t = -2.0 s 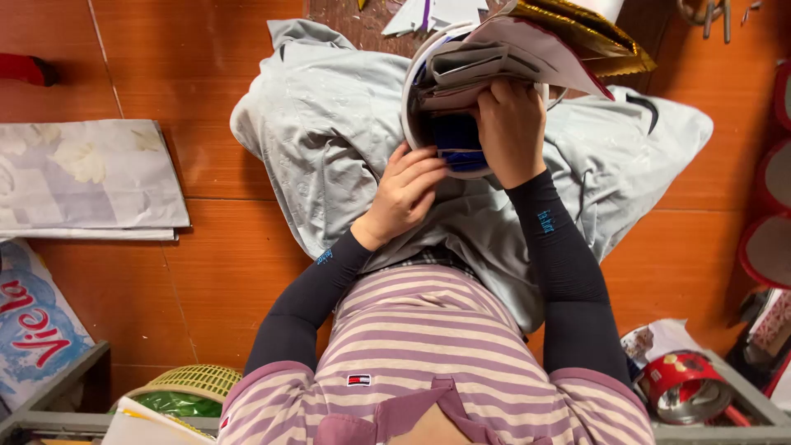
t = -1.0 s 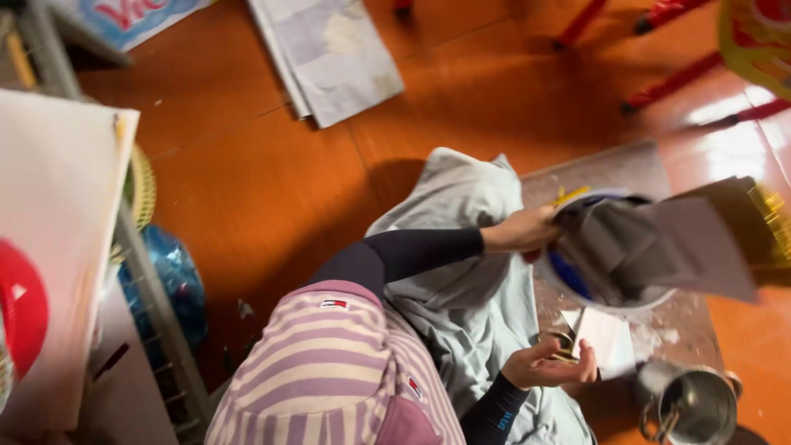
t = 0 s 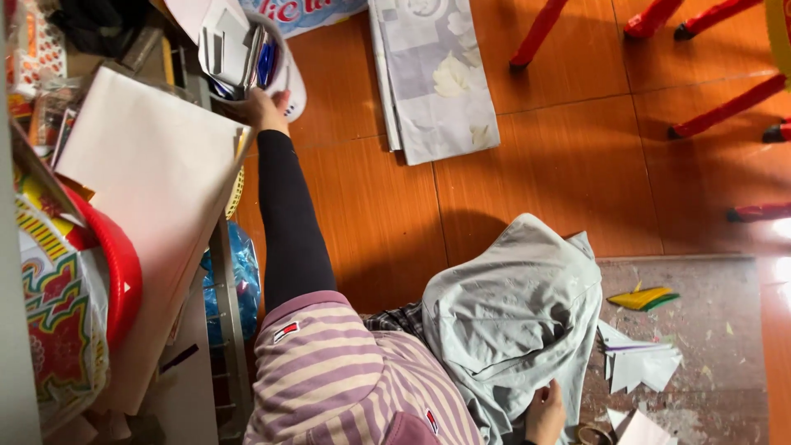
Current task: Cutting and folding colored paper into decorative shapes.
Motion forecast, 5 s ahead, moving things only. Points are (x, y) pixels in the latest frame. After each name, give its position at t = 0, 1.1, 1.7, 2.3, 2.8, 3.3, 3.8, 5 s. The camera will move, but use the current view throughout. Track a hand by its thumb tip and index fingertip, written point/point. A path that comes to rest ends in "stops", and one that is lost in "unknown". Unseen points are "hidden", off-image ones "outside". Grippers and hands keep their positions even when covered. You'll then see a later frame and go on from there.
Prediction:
white plastic bucket of paper sheets: (257, 72) (196, 53) stops
folded grey floral sheet: (433, 74) (394, 76) (394, 88) (380, 80) (398, 86) (523, 352) outside outside
left hand: (253, 81)/(248, 82) (348, 142)/(340, 133) (364, 191)/(384, 169) (345, 143)/(323, 110) (342, 130)/(341, 116) unknown
right hand: (542, 385)/(553, 376) (517, 353)/(522, 344) (518, 352)/(522, 341) (511, 353)/(517, 343) (501, 348)/(508, 343) (549, 382)/(562, 375) outside outside

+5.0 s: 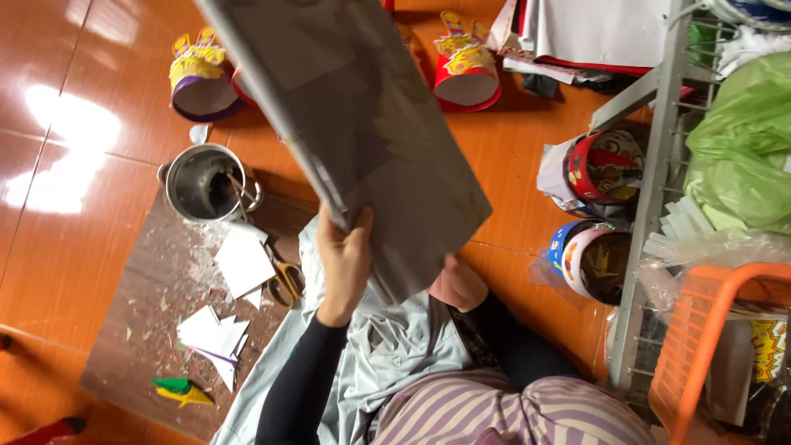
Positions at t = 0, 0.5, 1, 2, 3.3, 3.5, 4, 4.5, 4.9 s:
folded grey floral sheet: (358, 136) (562, 49) (628, 6) (589, 58) stops
folded pale pink paper: (245, 266) (245, 266) (245, 266) (245, 266) (261, 383) (267, 385) (253, 393) (242, 410) (242, 424)
gold-handled scissors: (282, 278) (282, 278) (282, 278) (282, 278) (282, 278) (282, 278) (301, 294) (318, 295) (332, 418)
left hand: (366, 210)/(356, 188) (449, 181)/(447, 146) (424, 227)/(423, 213) (442, 314)/(433, 291) (280, 375)/(281, 366) (287, 370)/(292, 363) (283, 381)/(281, 371) (269, 394)/(267, 382) (273, 402)/(270, 387)
right hand: (457, 242)/(418, 224) (547, 125)/(549, 109) (613, 52)/(615, 40) (418, 102)/(419, 90) (291, 331)/(288, 333) (291, 345)/(289, 347) (325, 291)/(322, 279) (330, 289)/(325, 267) (351, 397)/(352, 386)

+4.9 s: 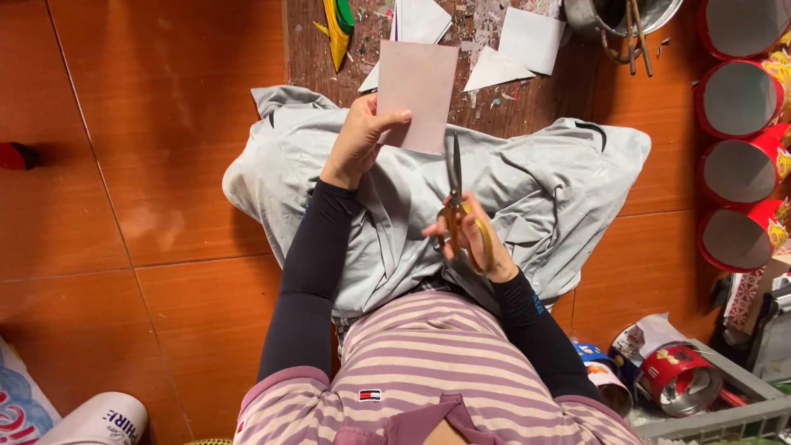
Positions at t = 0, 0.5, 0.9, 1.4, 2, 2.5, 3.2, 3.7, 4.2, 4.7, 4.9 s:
folded pale pink paper: (415, 95) (419, 103) (419, 105) (421, 104) (427, 114) (430, 120) (421, 118) (427, 125) (423, 144) (427, 129) (423, 106)
gold-handled scissors: (459, 208) (446, 204) (445, 204) (446, 204) (443, 198) (440, 191) (435, 185) (443, 175) (440, 168) (445, 136) (440, 110)
left hand: (406, 112)/(411, 97) (410, 121)/(415, 108) (411, 122)/(416, 109) (413, 123)/(417, 112) (416, 131)/(420, 124) (421, 139)/(426, 134) (414, 111)/(415, 102) (425, 114)/(425, 97) (422, 108)/(423, 115) (429, 85)/(428, 94) (424, 62)/(423, 72)
right hand: (469, 215)/(446, 200) (441, 217)/(431, 187) (436, 220)/(433, 187) (430, 213)/(434, 195) (431, 203)/(433, 195) (425, 190)/(427, 195) (421, 196)/(426, 171) (425, 177)/(422, 168) (424, 169)/(422, 157) (424, 139)/(428, 130) (422, 110)/(425, 106)

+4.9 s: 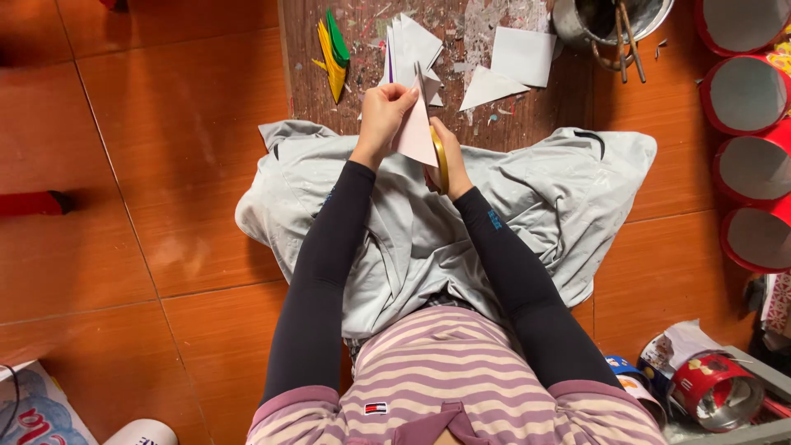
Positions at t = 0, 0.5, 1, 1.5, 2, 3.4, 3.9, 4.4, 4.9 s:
folded pale pink paper: (417, 133) (387, 107) (428, 93) (406, 86) stops
folded white paper: (523, 56) (523, 56) (523, 56) (515, 63) (500, 14) (404, 122) (412, 128) stops
gold-handled scissors: (434, 136) (417, 120) (501, 176) (507, 167) (508, 161) (465, 202) (453, 211) stops
left hand: (416, 89)/(416, 99) (373, 70)/(379, 76) (419, 75)/(415, 57) (494, 54)/(506, 34) (485, 37)/(480, 26) (410, 146)/(408, 138) (413, 151)/(411, 138) stops
right hand: (416, 137)/(419, 132) (412, 123)/(416, 114) (489, 175)/(486, 175) (498, 162)/(492, 159) (498, 154)/(492, 149) (460, 205)/(450, 190) (436, 219)/(437, 195) stops

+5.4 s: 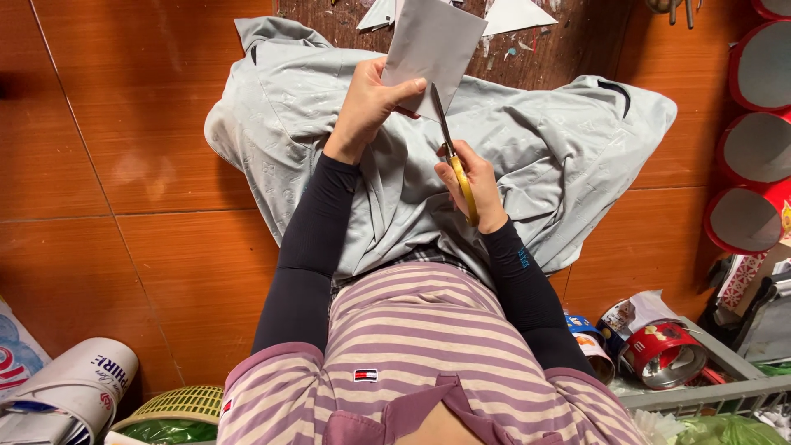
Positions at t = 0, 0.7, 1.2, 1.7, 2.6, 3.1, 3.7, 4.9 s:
folded white paper: (433, 54) (441, 73) (445, 85) (433, 84) (441, 85) (427, 55) (402, 32) (389, 64)
gold-handled scissors: (452, 158) (451, 155) (452, 153) (445, 154) (455, 111) (452, 79) (498, 41) (621, 64)
left hand: (422, 81)/(425, 71) (430, 82)/(431, 75) (429, 77)/(425, 82) (418, 62)/(418, 71) (441, 56)/(441, 63) (436, 18)/(434, 27) outside (381, 48)/(381, 44)
right hand: (434, 163)/(440, 155) (433, 158)/(435, 155) (433, 152)/(439, 160) (430, 162)/(463, 116) (442, 116)/(440, 104) (433, 70)/(436, 71) (486, 53)/(504, 35) outside

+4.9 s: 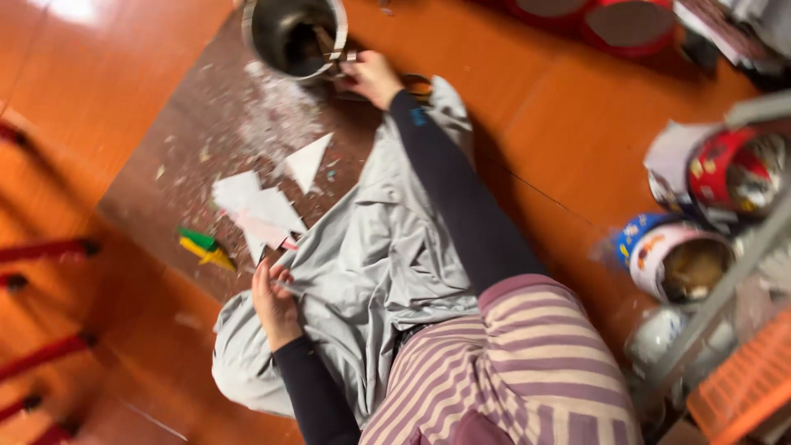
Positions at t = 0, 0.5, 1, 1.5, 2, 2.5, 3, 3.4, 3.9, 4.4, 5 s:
folded white paper: (279, 262) (295, 265) (286, 257) (280, 268) (287, 276) (296, 256) (291, 247) (300, 256) (280, 269) stops
metal glue pot with sticks: (294, 32) (360, 16) (585, 70) (686, 145) (677, 112) stops
stack of white and purple paper triangles: (256, 210) (256, 210) (256, 210) (256, 210) (256, 210) (256, 210) (256, 210) (256, 210) (242, 186) (253, 175) (267, 154)
left hand: (263, 265)/(266, 258) (284, 241)/(287, 238) (274, 232)/(277, 227) (269, 243)/(271, 238) (269, 255)/(272, 247) (280, 240)/(274, 232) (266, 242)/(264, 233) (263, 244)/(266, 234) (237, 263)/(242, 253) (234, 258)/(240, 249) (233, 256)/(238, 247)
right hand: (343, 61)/(341, 61) (392, 53)/(393, 60) (590, 136)/(588, 114) (656, 174)/(659, 164) (657, 142)/(646, 132) (319, 257)/(309, 244) (315, 252)/(308, 249) (295, 250)/(293, 240) (250, 222)/(230, 222) (272, 218)/(244, 214) (254, 190)/(240, 193)

